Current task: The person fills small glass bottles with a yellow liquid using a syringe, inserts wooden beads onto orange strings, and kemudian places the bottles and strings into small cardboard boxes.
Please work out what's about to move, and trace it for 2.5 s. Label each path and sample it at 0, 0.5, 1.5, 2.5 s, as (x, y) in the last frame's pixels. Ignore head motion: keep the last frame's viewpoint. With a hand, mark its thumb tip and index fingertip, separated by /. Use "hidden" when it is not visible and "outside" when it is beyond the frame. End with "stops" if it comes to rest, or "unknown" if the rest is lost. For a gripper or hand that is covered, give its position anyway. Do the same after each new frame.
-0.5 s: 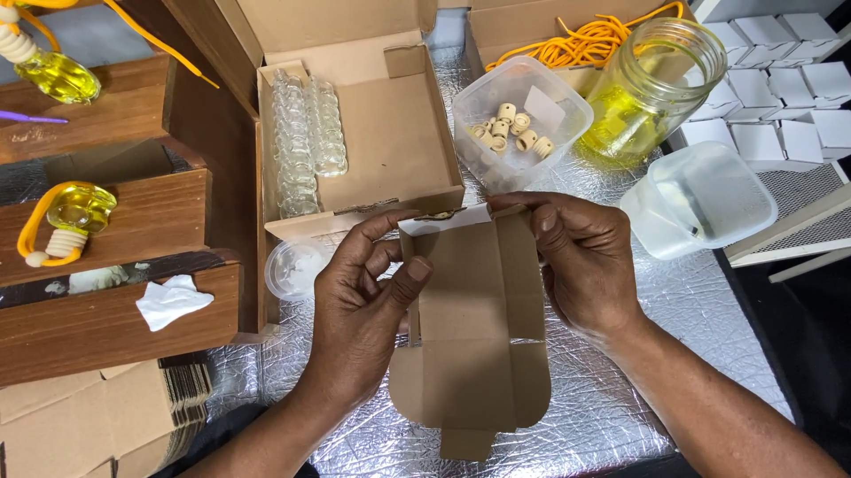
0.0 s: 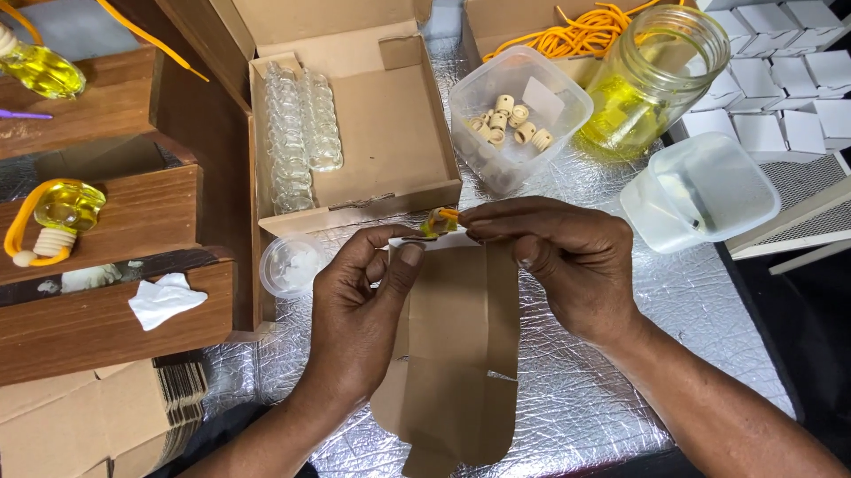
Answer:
small brown cardboard box blank: (449, 352) (445, 368) (448, 360) (507, 349)
left hand: (416, 250)/(422, 235) (425, 258)/(434, 255) (412, 249)/(425, 240) (422, 271)/(441, 226)
right hand: (516, 246)/(480, 231) (519, 275)/(482, 251) (508, 235)/(498, 236) (514, 220)/(495, 218)

